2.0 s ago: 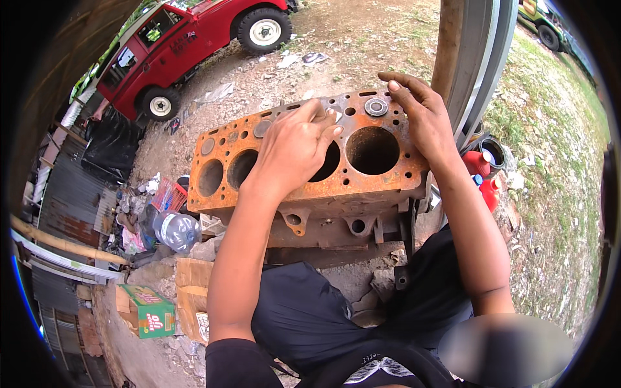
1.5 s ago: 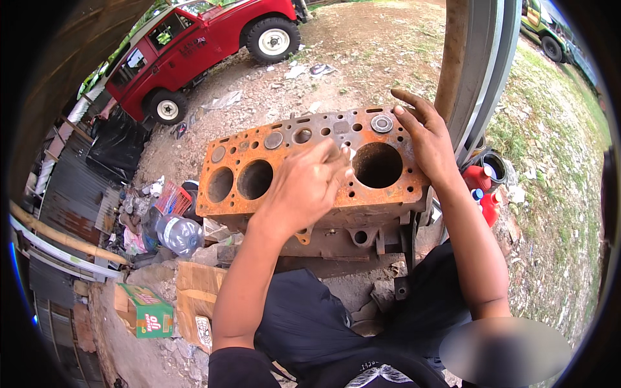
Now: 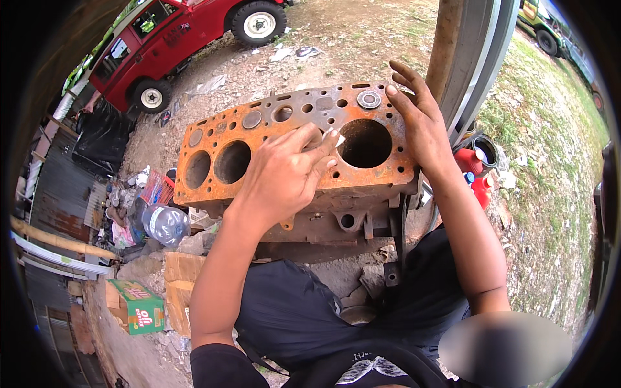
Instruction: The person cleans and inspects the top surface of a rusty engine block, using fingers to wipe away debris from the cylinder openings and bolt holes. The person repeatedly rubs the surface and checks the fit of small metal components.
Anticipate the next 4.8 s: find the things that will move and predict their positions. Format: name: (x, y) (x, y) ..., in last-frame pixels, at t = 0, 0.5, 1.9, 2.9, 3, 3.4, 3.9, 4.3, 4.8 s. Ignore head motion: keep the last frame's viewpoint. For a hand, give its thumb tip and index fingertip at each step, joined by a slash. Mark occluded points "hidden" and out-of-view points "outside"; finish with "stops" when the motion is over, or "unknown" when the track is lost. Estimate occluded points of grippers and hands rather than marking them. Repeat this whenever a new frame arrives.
small folded piece of sandpaper: (337, 139) (336, 152) (341, 143) (335, 140) (341, 131) (339, 144) (320, 152) (309, 152) (335, 137)
left hand: (329, 164)/(338, 138) (334, 173)/(338, 150) (348, 167)/(343, 140) (344, 163)/(334, 142) (348, 156)/(338, 136) (342, 154)/(336, 140) (329, 165)/(323, 163) (319, 160)/(321, 134) (336, 152)/(338, 137)
right hand: (389, 88)/(394, 66) (392, 86)/(400, 66) (384, 89)/(389, 78) (356, 81)/(380, 54) (357, 80)/(379, 55) (356, 86)/(374, 61) (348, 89)/(366, 62) stops

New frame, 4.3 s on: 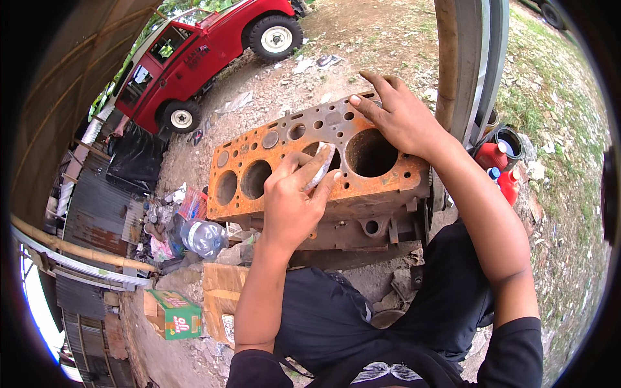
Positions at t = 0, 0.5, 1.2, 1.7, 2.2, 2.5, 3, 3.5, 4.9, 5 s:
small folded piece of sandpaper: (321, 165) (345, 148) (331, 130) (334, 133) (336, 120) (331, 113) (333, 127) (337, 125) (334, 127) (331, 113)
left hand: (331, 172)/(330, 147) (347, 162)/(348, 148) (333, 143)/(332, 137) (332, 142)/(332, 135) (335, 134)/(335, 127) (331, 126)/(331, 120) (332, 137)/(335, 129) (333, 132)/(337, 126) (332, 130)/(335, 124) (330, 123)/(333, 117)
right hand: (353, 101)/(367, 71) (355, 103)/(367, 74) (355, 104)/(364, 74) (361, 101)/(366, 75) (365, 104)/(351, 90) (357, 99)/(361, 73) (357, 99)/(370, 72) (360, 100)/(371, 71) (354, 106)/(361, 82) (354, 105)/(361, 80)

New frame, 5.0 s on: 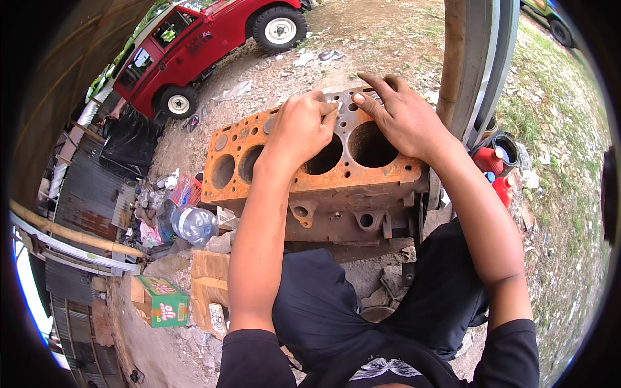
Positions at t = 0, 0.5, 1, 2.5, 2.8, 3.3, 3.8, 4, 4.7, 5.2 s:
small folded piece of sandpaper: (335, 105) (336, 122) (339, 119) (340, 117) (339, 121) (342, 121) (341, 122) (276, 97) (283, 94) (284, 96)
left hand: (333, 114)/(336, 109) (333, 126)/(338, 117) (337, 126)/(341, 116) (338, 121)/(340, 114) (337, 124)/(338, 118) (337, 127)/(341, 120) (329, 124)/(333, 116) (277, 107)/(280, 93) (276, 105)/(282, 101) (274, 109)/(279, 102)
right hand: (360, 98)/(367, 75) (361, 101)/(371, 75) (360, 103)/(371, 74) (364, 95)/(382, 65) (365, 95)/(381, 65) (368, 93)/(385, 64) (372, 91)/(385, 66) (372, 92)/(384, 65) (363, 103)/(376, 67) (365, 101)/(378, 67)

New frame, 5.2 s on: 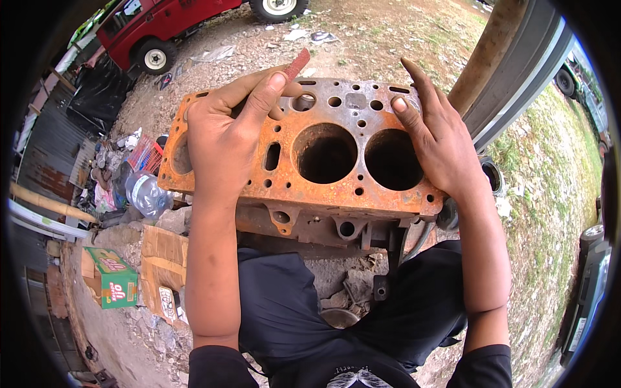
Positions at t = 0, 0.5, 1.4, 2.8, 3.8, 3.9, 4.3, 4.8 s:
small folded piece of sandpaper: (297, 66) (298, 71) (354, 95) (357, 107) (357, 104) (359, 113) (351, 102) (342, 121)
left hand: (280, 80)/(286, 72) (288, 86)/(290, 70) (351, 110)/(351, 106) (351, 111)/(356, 108) (345, 117)/(356, 112) (348, 122)/(360, 117) (343, 114)/(348, 107) (325, 125)/(333, 116)
right hand: (394, 100)/(411, 64) (391, 101)/(410, 65) (397, 102)/(402, 69) (389, 104)/(402, 71) (385, 108)/(398, 72) (386, 108)/(399, 72) (386, 105)/(399, 68) (391, 102)/(404, 71)

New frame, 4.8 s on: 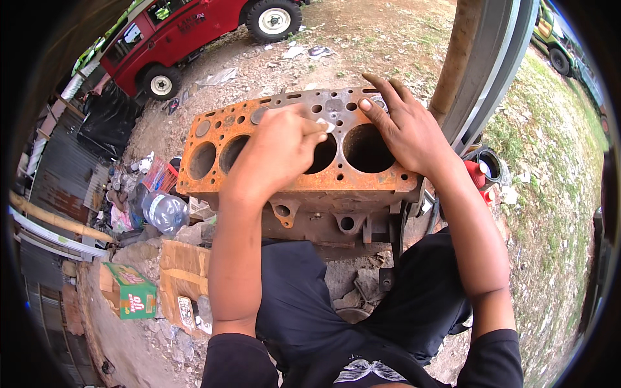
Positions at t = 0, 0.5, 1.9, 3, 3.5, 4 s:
small folded piece of sandpaper: (326, 126) (286, 100) (347, 133) (336, 117) (337, 124) (342, 131)
left hand: (312, 131)/(319, 123) (289, 106)/(286, 84) (323, 115)/(322, 94) (321, 115)/(320, 109) (323, 125)/(325, 118) (322, 131)/(327, 120)
right hand: (363, 103)/(375, 75) (363, 102)/(375, 73) (335, 119)/(336, 98) (341, 115)/(340, 113) (339, 118)/(339, 117) (345, 125)/(346, 129)

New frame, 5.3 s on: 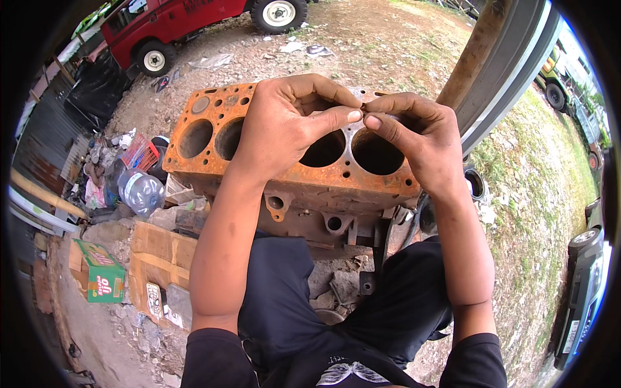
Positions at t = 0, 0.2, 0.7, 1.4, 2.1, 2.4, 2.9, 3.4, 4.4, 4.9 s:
small folded piece of sandpaper: (364, 111) (369, 105) (367, 96) (360, 95) (356, 90) (359, 92) (358, 93) (355, 93) (377, 97) (354, 93)
left hand: (354, 114)/(356, 104) (360, 110)/(361, 101) (319, 100)/(313, 92) (323, 103)/(314, 94) (321, 98)/(304, 72) (318, 99)/(301, 72) (323, 99)/(305, 75) (323, 100)/(304, 78) (324, 107)/(314, 90) (325, 106)/(309, 81)
right hand: (366, 121)/(366, 103) (373, 113)/(373, 105) (360, 107)/(358, 98) (355, 118)/(355, 99) (358, 105)/(352, 88) (359, 109)/(354, 91) (357, 111)/(354, 93) (355, 109)/(351, 95) (365, 108)/(361, 98) (357, 100)/(349, 90)

